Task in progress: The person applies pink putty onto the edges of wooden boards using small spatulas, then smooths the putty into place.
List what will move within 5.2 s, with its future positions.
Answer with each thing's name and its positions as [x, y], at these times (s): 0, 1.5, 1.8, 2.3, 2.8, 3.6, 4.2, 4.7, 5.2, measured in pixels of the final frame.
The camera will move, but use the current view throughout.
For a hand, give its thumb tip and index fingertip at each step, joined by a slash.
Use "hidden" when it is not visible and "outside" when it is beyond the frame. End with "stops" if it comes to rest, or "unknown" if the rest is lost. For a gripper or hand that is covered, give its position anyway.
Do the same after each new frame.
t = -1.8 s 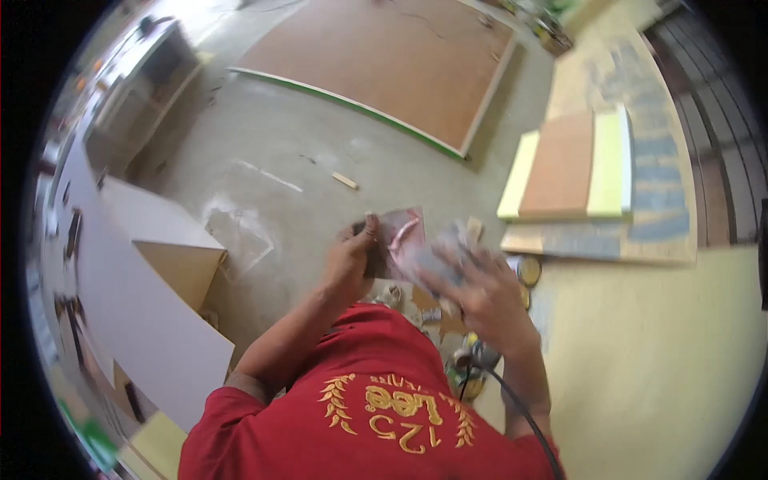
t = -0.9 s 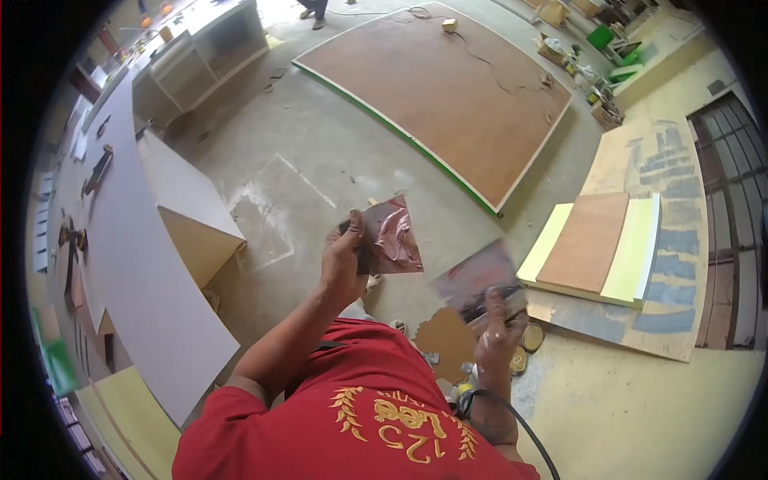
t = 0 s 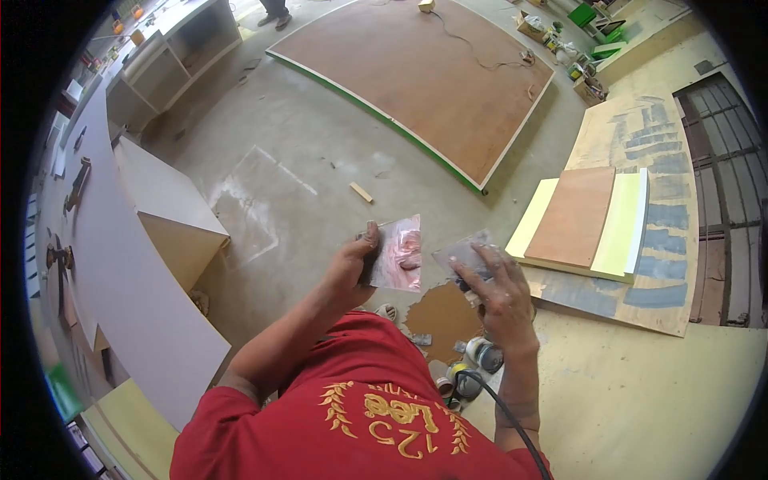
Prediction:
metal spatula with a blob of pink putty: [391, 254] [352, 207] [341, 185] [381, 250] [339, 235] [325, 240] [341, 243] [286, 202] [353, 254]
dark-handled metal spatula: [467, 259] [459, 224] [421, 243] [444, 229] [414, 233] [381, 247] [383, 230] [388, 231] [422, 208]
left hand: [375, 221]/[399, 234] [320, 189]/[338, 190] [294, 182]/[320, 168] [365, 227]/[379, 244] [317, 209]/[341, 213] [304, 215]/[331, 220] [305, 215]/[333, 220] [247, 191]/[271, 183] [338, 229]/[362, 234]
right hand: [466, 291]/[451, 264] [455, 240]/[461, 218] [437, 246]/[439, 243] [460, 236]/[459, 225] [419, 265]/[393, 240] [391, 270]/[366, 259] [387, 244]/[369, 229] [401, 228]/[407, 228] [429, 220]/[429, 217]

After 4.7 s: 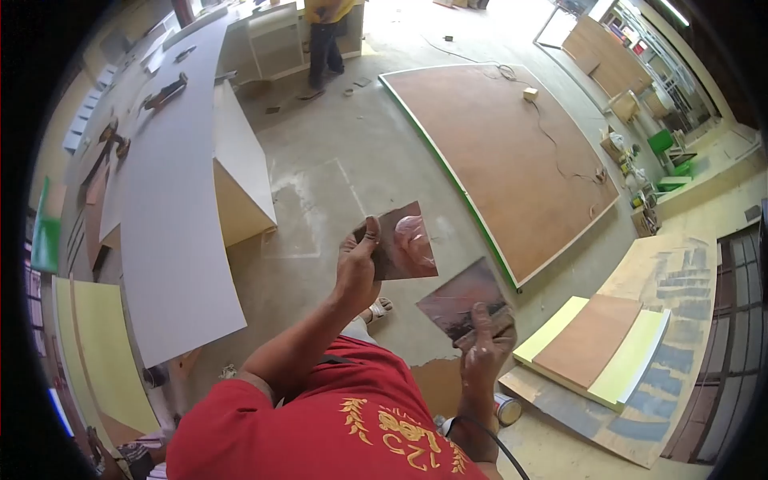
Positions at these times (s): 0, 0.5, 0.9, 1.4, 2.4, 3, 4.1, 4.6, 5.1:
metal spatula with a blob of pink putty: [398, 245] [433, 311] [420, 290] [409, 281] [402, 253] [427, 301] [407, 281] [421, 284] [410, 266]
dark-handled metal spatula: [468, 305] [500, 297] [460, 300] [447, 310] [485, 312] [480, 309] [446, 281] [464, 278] [487, 302]
left hand: [370, 218]/[391, 222] [433, 287]/[445, 298] [405, 258]/[420, 269] [394, 254]/[411, 266] [374, 225]/[393, 232] [419, 271]/[434, 280] [389, 249]/[410, 260] [403, 253]/[429, 266] [385, 234]/[412, 245]
right hand: [480, 307]/[483, 308] [503, 309]/[501, 307] [465, 328]/[453, 310] [450, 337]/[436, 319] [492, 320]/[495, 324] [473, 332]/[480, 312] [449, 321]/[430, 294] [456, 310]/[454, 289] [480, 304]/[486, 280]

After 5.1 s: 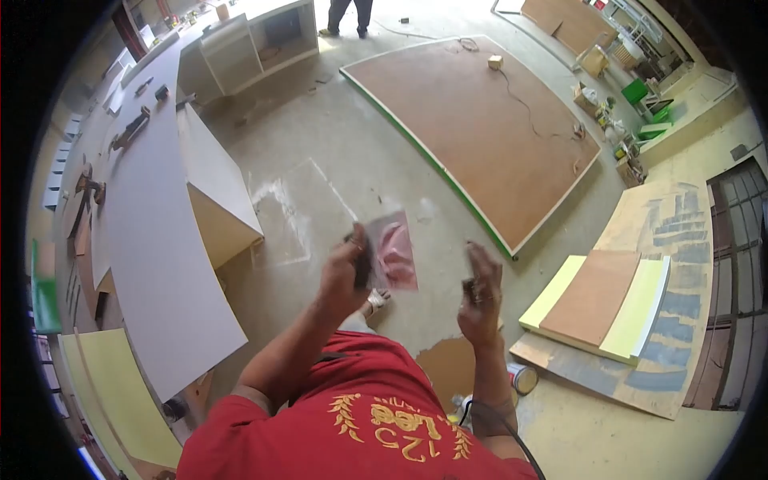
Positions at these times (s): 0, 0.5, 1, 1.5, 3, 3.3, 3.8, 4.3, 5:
metal spatula with a blob of pink putty: [386, 252] [417, 278] [404, 276] [411, 276] [506, 229] [516, 243] [628, 257] [665, 264] [653, 231]
dark-handled metal spatula: [473, 276] [464, 274] [453, 288] [461, 293] [513, 252] [543, 276] [622, 318] [653, 287] [662, 274]
left hand: [355, 224]/[385, 230] [396, 255]/[413, 258] [395, 253]/[418, 258] [401, 254]/[413, 255] [490, 212]/[499, 232] [521, 215]/[526, 230] [630, 239]/[628, 249] [663, 260]/[664, 261] [655, 218]/[654, 228]
right hand: [466, 278]/[467, 254] [466, 283]/[462, 296] [450, 322]/[441, 299] [465, 324]/[446, 301] [507, 283]/[515, 254] [532, 297]/[541, 273] [621, 321]/[623, 319] [657, 292]/[655, 291] [664, 275]/[662, 276]

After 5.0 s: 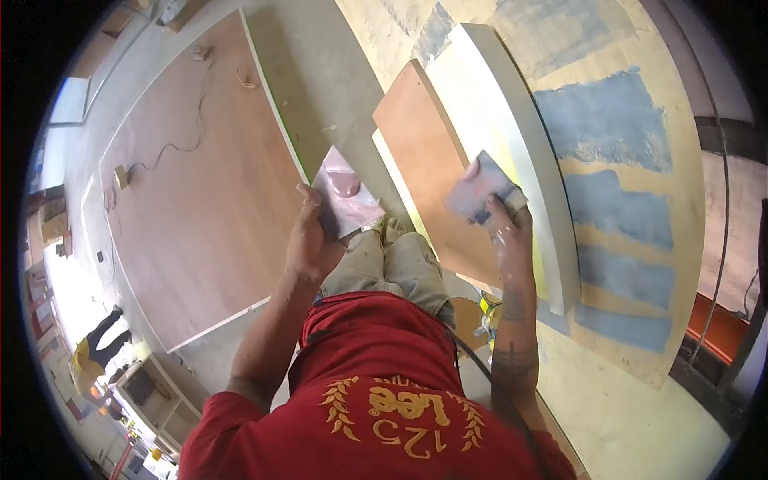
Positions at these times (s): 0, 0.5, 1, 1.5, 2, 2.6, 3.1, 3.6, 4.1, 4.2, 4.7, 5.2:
metal spatula with a blob of pink putty: [342, 198] [325, 111] [310, 60] [325, 50] [316, 55] stops
dark-handled metal spatula: [485, 192] [440, 88] [422, 74] [421, 80] [417, 73] [421, 70] [412, 68] [412, 61] [417, 61] [415, 62] stops
left hand: [302, 184]/[334, 174] [300, 100]/[324, 98] [291, 50]/[313, 49] [310, 38]/[330, 41] [298, 44]/[319, 49] stops
right hand: [491, 200]/[490, 189] [443, 87]/[446, 87] [425, 78]/[429, 70] [424, 88]/[427, 78] [421, 78]/[423, 71] [424, 76]/[427, 67] [416, 71]/[419, 66] [413, 68]/[417, 59] [420, 66]/[423, 59] [420, 67]/[422, 61] [415, 71]/[421, 62] [410, 71]/[416, 61]

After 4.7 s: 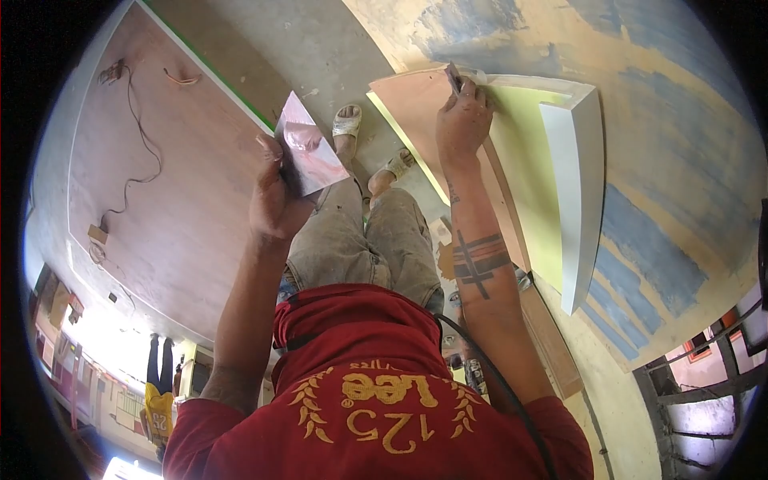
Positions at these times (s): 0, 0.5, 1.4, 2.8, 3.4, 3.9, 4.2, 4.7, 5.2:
metal spatula with a blob of pink putty: [305, 150] [308, 149] [391, 193] [340, 77] [342, 74] [344, 83] [355, 82] [360, 85] [360, 87]
dark-handled metal spatula: [455, 80] [447, 80] [460, 195] [480, 130] [480, 121] [470, 120] [491, 149] [479, 146] [485, 163]
left hand: [260, 138]/[301, 120] [264, 135]/[305, 120] [373, 135]/[410, 144] [314, 37]/[347, 52] [316, 38]/[349, 52] [323, 45]/[348, 56] [332, 44]/[360, 57] [343, 46]/[368, 61] [341, 50]/[367, 65]
right hand: [457, 95]/[465, 80] [448, 94]/[456, 78] [450, 231]/[452, 210] [483, 149]/[493, 127] [483, 142]/[494, 120] [473, 144]/[483, 122] [491, 166]/[502, 148] [485, 170]/[495, 147] [491, 188]/[501, 165]

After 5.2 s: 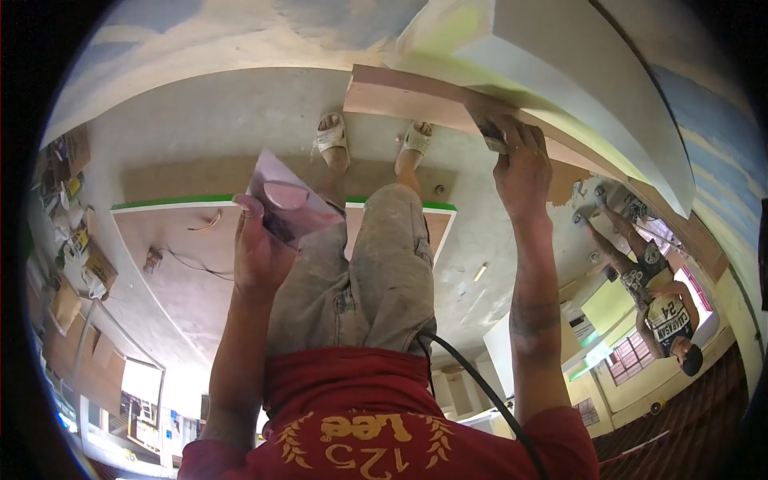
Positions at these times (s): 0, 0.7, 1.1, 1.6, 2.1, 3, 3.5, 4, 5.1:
metal spatula with a blob of pink putty: [288, 200] [311, 202] [326, 204] [371, 204] [424, 197] [473, 194] [477, 196] [515, 228] [567, 198]
dark-handled metal spatula: [487, 125] [532, 131] [542, 145] [560, 152] [571, 158] [588, 171] [596, 177] [582, 224] [596, 216]
left hand: [239, 200]/[275, 175] [261, 195]/[297, 176] [277, 200]/[315, 183] [327, 196]/[361, 177] [384, 186]/[418, 174] [446, 184]/[470, 170] [451, 184]/[471, 172] [511, 199]/[516, 203] [553, 216]/[577, 197]
right hand: [514, 146]/[504, 114] [548, 155]/[542, 124] [553, 162]/[550, 136] [569, 171]/[569, 145] [580, 177]/[580, 152] [593, 190]/[597, 167] [598, 192]/[605, 171] [577, 248]/[586, 230] [601, 228]/[601, 216]

